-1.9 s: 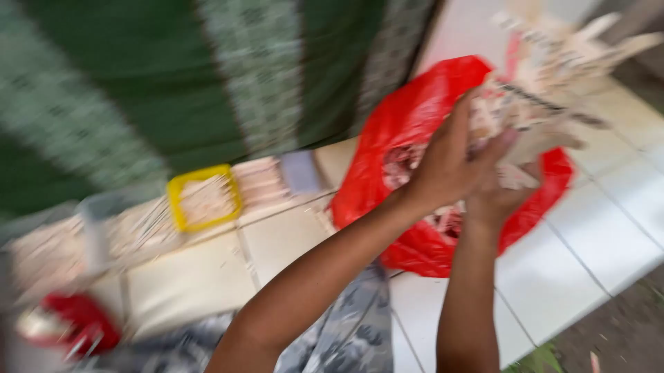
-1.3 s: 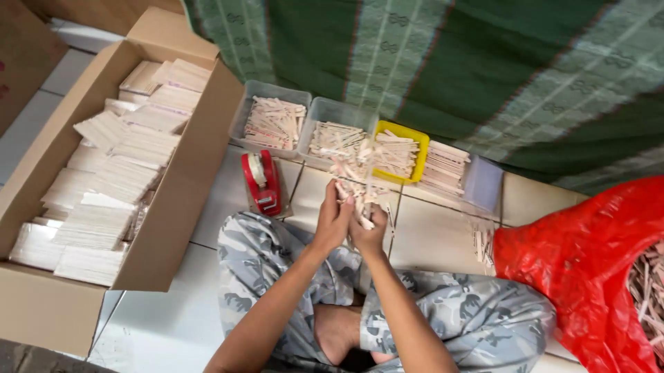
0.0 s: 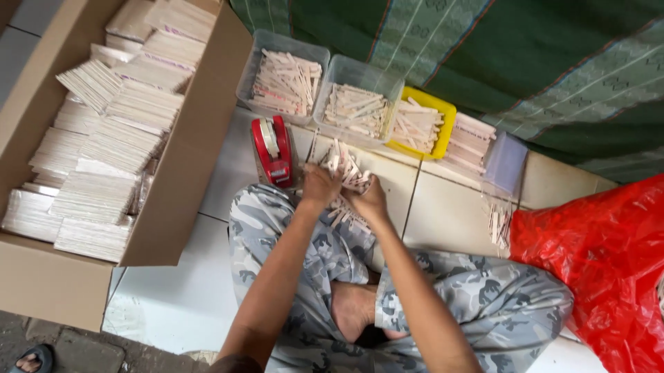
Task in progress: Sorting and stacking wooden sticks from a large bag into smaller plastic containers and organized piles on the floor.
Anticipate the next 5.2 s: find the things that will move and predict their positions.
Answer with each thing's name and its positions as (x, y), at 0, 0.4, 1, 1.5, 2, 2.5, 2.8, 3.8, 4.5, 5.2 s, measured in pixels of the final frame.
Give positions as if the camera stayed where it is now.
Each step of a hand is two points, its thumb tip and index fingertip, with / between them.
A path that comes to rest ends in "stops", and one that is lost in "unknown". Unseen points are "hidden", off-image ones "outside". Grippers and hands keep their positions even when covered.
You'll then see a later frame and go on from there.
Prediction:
bundle of wooden sticks: (344, 174) (339, 175) (336, 173) (334, 171) (350, 172) (353, 170) (354, 170) (349, 174) (362, 174) (359, 171)
left hand: (337, 170)/(315, 171) (338, 169)/(317, 176) (336, 159)/(325, 167) (355, 187)/(342, 171) (363, 186)/(357, 176) (365, 185)/(354, 153) (367, 183)/(352, 155) (378, 182)/(355, 170) (386, 163)/(386, 160) (381, 167)/(370, 138)
right hand: (337, 189)/(359, 178) (343, 180)/(347, 183) (332, 199)/(334, 192) (333, 194)/(334, 183) (336, 183)/(340, 175) (335, 174)/(342, 160) (338, 173)/(346, 159) (344, 184)/(357, 166) (344, 184)/(354, 170) (339, 181)/(349, 167)

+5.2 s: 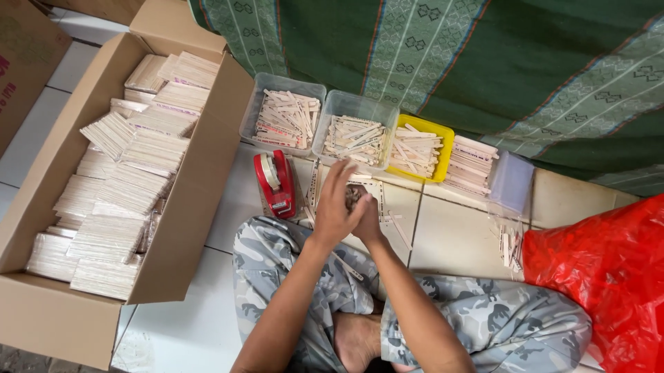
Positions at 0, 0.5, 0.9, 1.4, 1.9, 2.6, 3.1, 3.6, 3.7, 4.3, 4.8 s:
bundle of wooden sticks: (355, 196) (361, 201) (426, 186) (397, 215) (381, 225) (383, 226) (402, 239) (373, 219) stops
small bunch of wooden sticks: hidden (335, 216) (335, 216) (335, 216) (338, 203) (341, 192) (343, 195) (331, 180) (327, 177) (323, 174) (325, 187)
left hand: (369, 193)/(357, 166) (369, 193)/(357, 169) (343, 262)/(354, 254) (349, 263)/(347, 265) (346, 204)/(315, 193) (335, 198)/(330, 191) (336, 201)/(331, 201) (328, 177)/(316, 176) (333, 182)/(312, 175) (333, 183)/(320, 179) (327, 186)/(324, 186)
right hand: (336, 207)/(345, 193) (347, 208)/(352, 206) (407, 179)/(413, 175) (391, 231)/(399, 207) (381, 239)/(387, 227) (388, 242)/(388, 228) (405, 258)/(405, 251) (376, 233)/(381, 222) (376, 236)/(381, 225) stops

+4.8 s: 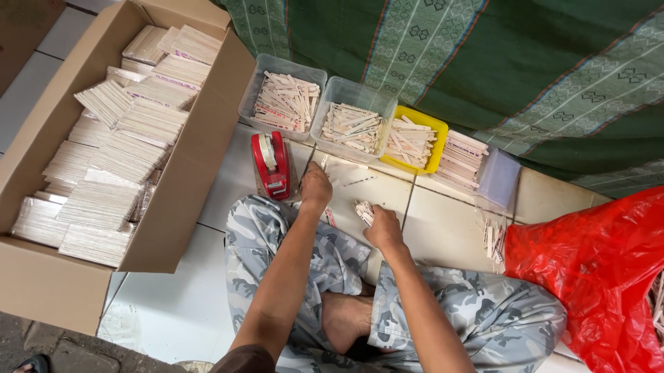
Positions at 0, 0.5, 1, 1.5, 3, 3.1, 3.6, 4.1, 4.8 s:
bundle of wooden sticks: (366, 212) (363, 186) (348, 181) (356, 193) (420, 185) (417, 187) (411, 192) (396, 192) (382, 199)
small bunch of wooden sticks: (322, 169) (331, 184) (324, 187) (331, 199) (340, 181) (335, 178) (323, 201) (326, 204) (339, 200)
left hand: (322, 176)/(318, 176) (319, 213)/(319, 186) (310, 196)/(312, 187) (324, 208)/(318, 204) (335, 189)/(330, 179) (331, 187)/(325, 181) (314, 211)/(306, 205) (313, 217)/(311, 213) (344, 216)/(320, 204)
right hand: (369, 230)/(372, 217) (367, 197)/(364, 182) (350, 192)/(349, 177) (362, 206)/(367, 193) (402, 180)/(407, 176) (399, 181)/(407, 177) (393, 184)/(412, 179) (382, 195)/(396, 186) (386, 209)/(392, 199)

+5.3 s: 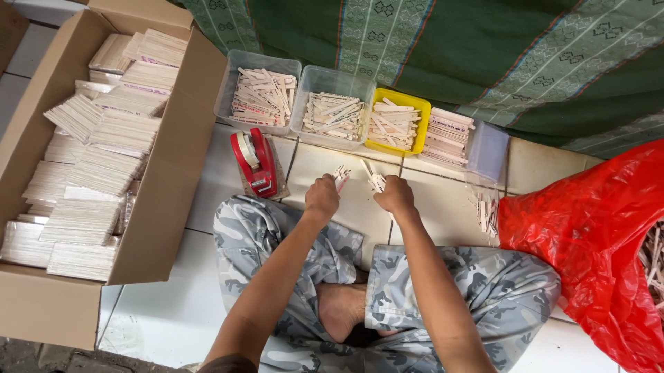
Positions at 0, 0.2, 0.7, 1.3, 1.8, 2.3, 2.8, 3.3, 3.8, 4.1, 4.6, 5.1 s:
bundle of wooden sticks: (378, 183) (382, 183) (361, 184) (357, 174) (352, 176) (346, 177) (344, 176) (346, 178) (351, 178) (346, 182) (365, 177) (368, 179)
left hand: (336, 196)/(326, 187) (337, 191)/(330, 186) (348, 173)/(355, 171) (357, 190)/(364, 159) (372, 187)/(355, 162) (357, 169)/(353, 173) (360, 167)/(346, 161) (364, 173)/(351, 178) (353, 156)/(353, 161) (349, 158)/(347, 161) (381, 159)/(384, 144) (390, 177)/(375, 161)
right hand: (380, 195)/(386, 187) (379, 192)/(385, 187) (348, 194)/(357, 181) (339, 177)/(351, 169) (336, 186)/(347, 177) (333, 191)/(343, 180) (329, 196)/(339, 185) (337, 186)/(343, 180) (334, 182)/(345, 180) (326, 200)/(337, 183) (341, 184)/(348, 177) (348, 190)/(353, 181)

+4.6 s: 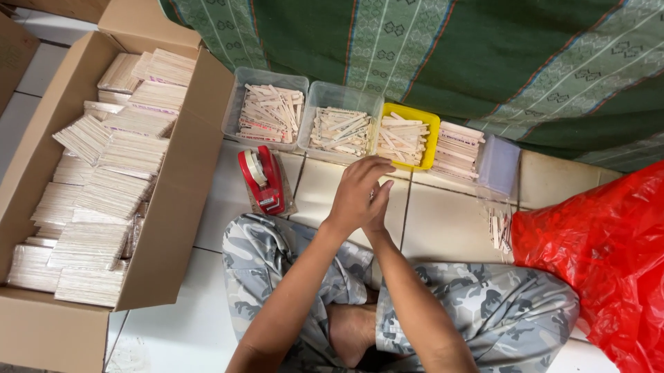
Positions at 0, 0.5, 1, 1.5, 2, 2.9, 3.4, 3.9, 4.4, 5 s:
bundle of wooden sticks: (372, 196) (376, 199) (380, 201) (385, 204) (415, 225) (406, 216) (404, 216) (406, 215) (407, 215) (417, 216)
left hand: (392, 182)/(395, 167) (400, 197)/(383, 180) (392, 205)/(382, 197) (376, 198)/(384, 191) (397, 216)/(408, 214) (386, 209)/(396, 208) (385, 208)/(390, 205) (383, 201)/(389, 210) (391, 208)/(391, 207) (383, 210)/(385, 212)
right hand: (349, 203)/(355, 195) (355, 209)/(361, 199) (354, 209)/(360, 197) (370, 213)/(378, 198) (399, 235)/(404, 230) (393, 219)/(402, 218) (392, 218)/(402, 217) (392, 223)/(404, 214) (395, 221)/(406, 215) (401, 223)/(411, 213)

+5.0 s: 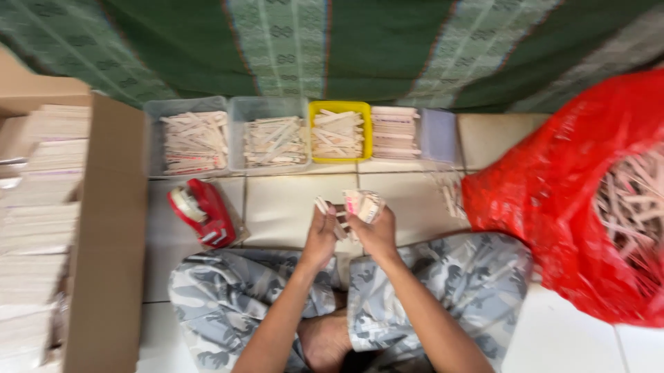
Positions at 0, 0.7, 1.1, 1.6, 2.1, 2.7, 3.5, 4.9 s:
bundle of wooden sticks: (363, 206) (356, 204) (370, 206) (362, 207) (379, 203) (362, 208) (351, 213) (358, 210)
left hand: (329, 208)/(333, 209) (335, 206)/(341, 203) (329, 206)/(335, 205) (338, 208)/(345, 209) (315, 203)/(318, 205) (332, 204)/(339, 205) (330, 205)/(334, 201) (337, 213)/(341, 204)
right hand: (349, 218)/(357, 204) (341, 214)/(350, 201) (352, 209)/(359, 205) (342, 213)/(354, 206) (362, 206)/(374, 195) (341, 218)/(350, 209) (336, 217)/(344, 208) (342, 224)/(349, 220)

